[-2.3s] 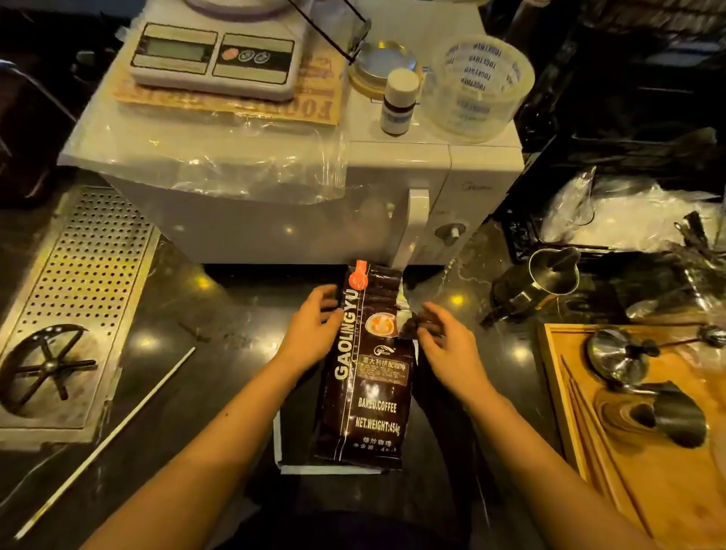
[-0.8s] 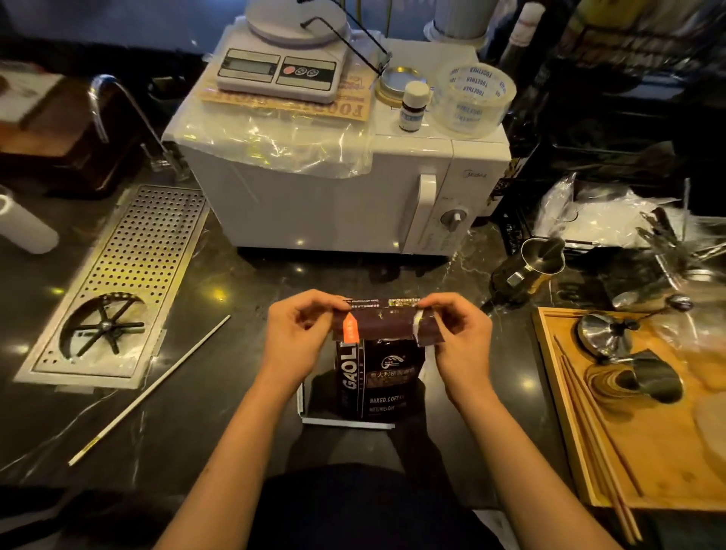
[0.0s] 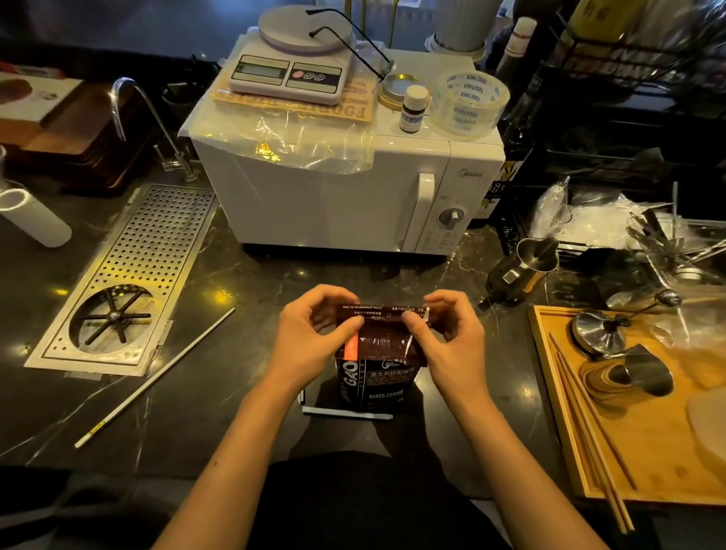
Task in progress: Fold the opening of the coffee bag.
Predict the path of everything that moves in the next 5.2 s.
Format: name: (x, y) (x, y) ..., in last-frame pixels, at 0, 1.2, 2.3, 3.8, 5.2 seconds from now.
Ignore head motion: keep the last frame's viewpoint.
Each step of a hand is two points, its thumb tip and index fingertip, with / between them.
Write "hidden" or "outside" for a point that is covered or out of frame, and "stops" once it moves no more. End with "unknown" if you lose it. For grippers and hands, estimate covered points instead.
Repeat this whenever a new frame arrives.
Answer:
left hand: (359, 323)/(358, 300) (377, 316)/(373, 314) (355, 303)/(369, 309) (379, 315)/(380, 313) (361, 308)/(369, 305)
right hand: (408, 313)/(415, 302) (394, 313)/(394, 320) (408, 300)/(402, 303) (398, 314)/(394, 312) (412, 309)/(407, 313)

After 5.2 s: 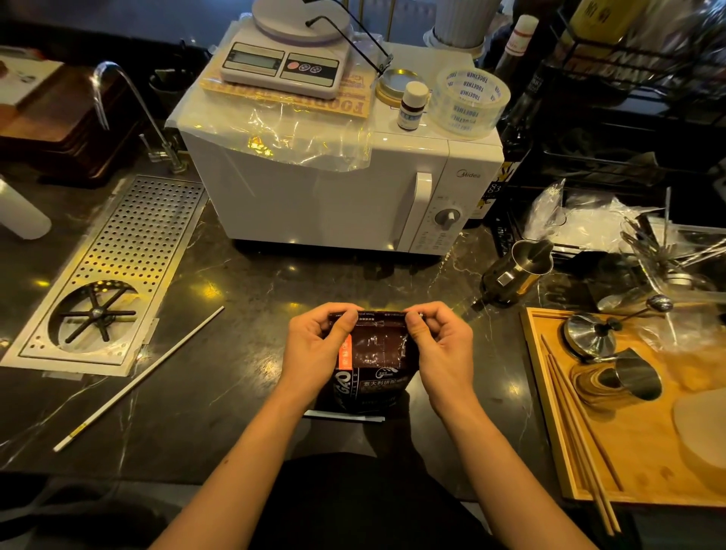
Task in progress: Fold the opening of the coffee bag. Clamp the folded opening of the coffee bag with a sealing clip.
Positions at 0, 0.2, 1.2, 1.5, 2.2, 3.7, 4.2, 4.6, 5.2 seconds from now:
dark brown coffee bag: (374, 359) (374, 359) (375, 364) (368, 361) (191, 369) (350, 345) (344, 342) (347, 343) (361, 350)
light blue sealing clip: (313, 414) (313, 414) (313, 414) (313, 414) (239, 417) (443, 323) (414, 324) (418, 322) (375, 327)
left hand: (355, 311)/(364, 308) (349, 308)/(362, 308) (351, 339)/(358, 321) (339, 333)/(346, 314) (147, 355)/(136, 328) (324, 312)/(327, 296) (315, 314)/(319, 298) (322, 313)/(325, 297) (333, 320)/(338, 301)
right hand: (408, 312)/(402, 316) (412, 311)/(401, 313) (418, 317)/(407, 313) (420, 318)/(408, 300) (284, 398)/(287, 368) (445, 318)/(439, 293) (438, 319)/(438, 284) (468, 309)/(466, 284) (428, 317)/(421, 301)

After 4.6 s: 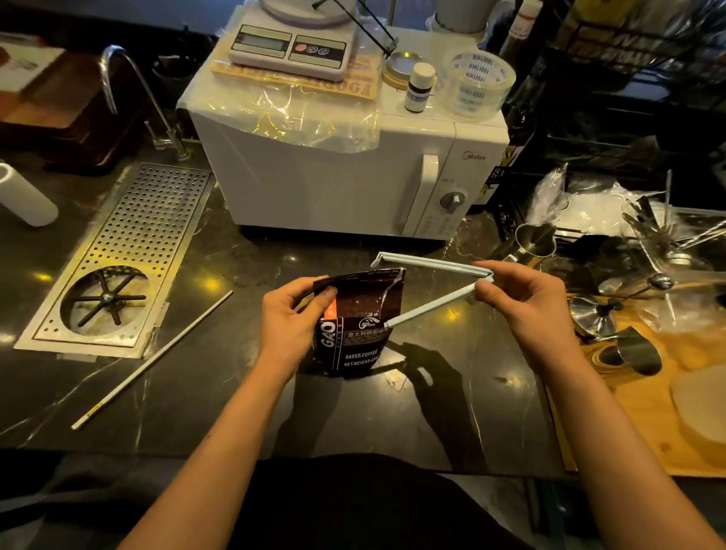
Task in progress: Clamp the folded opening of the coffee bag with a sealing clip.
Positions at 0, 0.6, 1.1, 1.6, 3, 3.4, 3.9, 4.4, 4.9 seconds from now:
dark brown coffee bag: (357, 321) (372, 327) (369, 326) (366, 327) (366, 324) stops
light blue sealing clip: (437, 282) (391, 292) (374, 293) (363, 293) stops
left hand: (333, 292)/(335, 276) (344, 298)/(349, 279) (341, 300)/(345, 279) (340, 298)/(342, 279) (336, 306)/(329, 275) (322, 297)/(320, 271) (321, 291)/(318, 272) (323, 292)/(322, 281) (327, 284)/(324, 286)
right hand: (476, 286)/(474, 260) (437, 294)/(429, 279) (419, 294)/(414, 278) (407, 293)/(403, 281) stops

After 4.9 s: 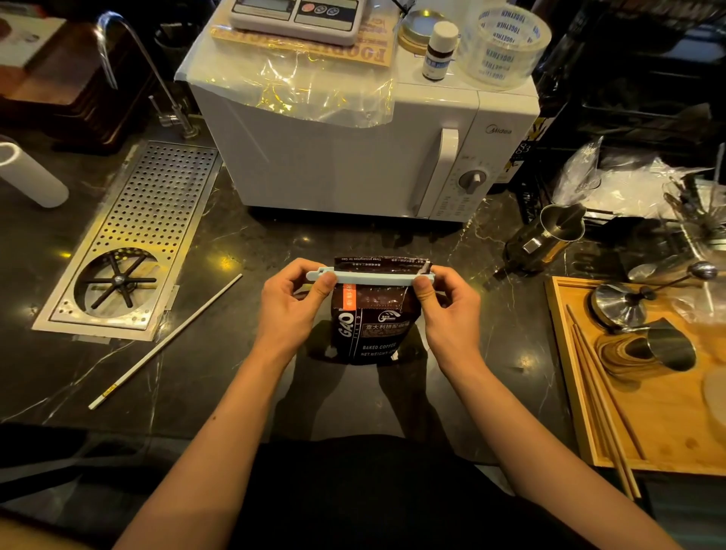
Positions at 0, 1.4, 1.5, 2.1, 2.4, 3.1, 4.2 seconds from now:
left hand: (336, 271)/(333, 273) (335, 273)/(340, 267) (336, 275)/(340, 268) (332, 276)/(334, 266) (334, 275)/(336, 264) (336, 264)/(340, 259) (369, 242)/(368, 239)
right hand: (419, 274)/(413, 271) (359, 277)/(347, 251) (354, 278)/(345, 252) (366, 274)/(361, 255) (386, 273)/(381, 251) (410, 267)/(413, 254) (385, 240)/(379, 239)

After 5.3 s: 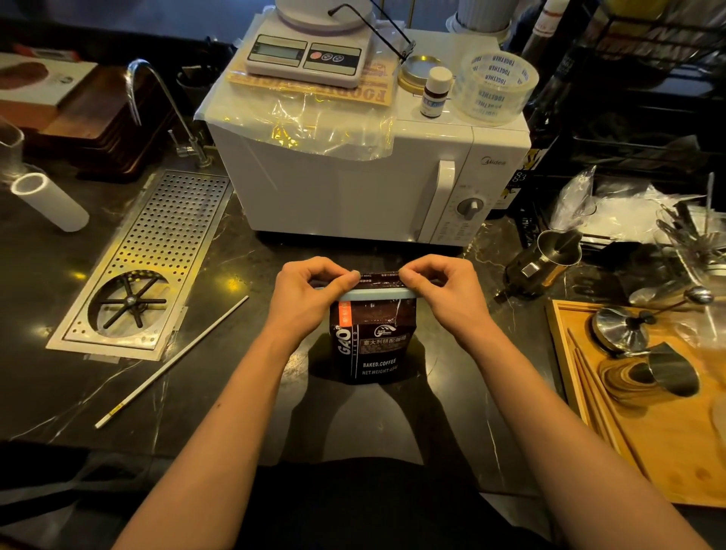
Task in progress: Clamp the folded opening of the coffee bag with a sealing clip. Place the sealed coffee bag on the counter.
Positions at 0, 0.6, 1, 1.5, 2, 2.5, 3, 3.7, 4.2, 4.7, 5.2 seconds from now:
dark brown coffee bag: (374, 327) (374, 326) (375, 331) (376, 324) (374, 316) (372, 305) (376, 292) (493, 315) outside hidden hidden
light blue sealing clip: (374, 294) (376, 293) (376, 302) (372, 285) (371, 275) (370, 259) (376, 241) (523, 256) outside hidden hidden
left hand: (358, 274)/(356, 276) (362, 273)/(367, 268) (376, 279)/(375, 278) (361, 315)/(332, 264) (373, 368)/(330, 294) (362, 352)/(331, 292) (361, 338)/(331, 269) (439, 378)/(436, 272) outside unknown
right hand: (403, 271)/(399, 273) (407, 272)/(402, 274) (387, 277)/(388, 282) (409, 298)/(408, 280) (382, 354)/(412, 298) (381, 342)/(411, 292) (383, 330)/(425, 277) (469, 377)/(574, 341) outside unknown

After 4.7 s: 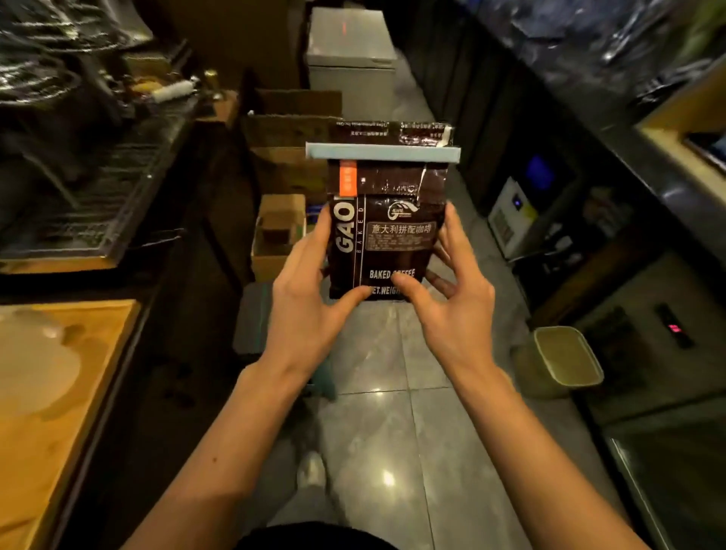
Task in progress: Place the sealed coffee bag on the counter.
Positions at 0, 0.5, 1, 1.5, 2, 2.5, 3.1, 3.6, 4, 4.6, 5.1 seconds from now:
dark brown coffee bag: (387, 212) (432, 103) (512, 61) (569, 29) (550, 4) (582, 17) (640, 48) (647, 61) (657, 73) (651, 85) (660, 79)
light blue sealing clip: (383, 153) (438, 54) (522, 22) outside outside outside (659, 33) (671, 49) (681, 63) (673, 76) (677, 71)
dark brown coffee bag: hidden (685, 83) (685, 83) (685, 83) (685, 83) (685, 83) (685, 83) (685, 83) (685, 83) (685, 83) (708, 67)
left hand: (372, 291)/(324, 206) (413, 161)/(388, 87) (490, 110)/(478, 53) (544, 59)/(539, 17) (529, 29)/outside (563, 34)/(565, 3) (615, 56)/(623, 39) (633, 61)/(642, 54) (646, 70)/(651, 69) (641, 77)/(652, 80) (649, 76)/(661, 72)
right hand: (396, 275)/(452, 205) (431, 151)/(484, 95) (506, 100)/(555, 56) (557, 63)/(600, 27) (540, 34)/(576, 5) (570, 43)/(607, 19) (622, 61)/(652, 53) (629, 68)/(652, 68) (644, 78)/(658, 80) (639, 91)/(658, 96) (648, 85)/(674, 90)

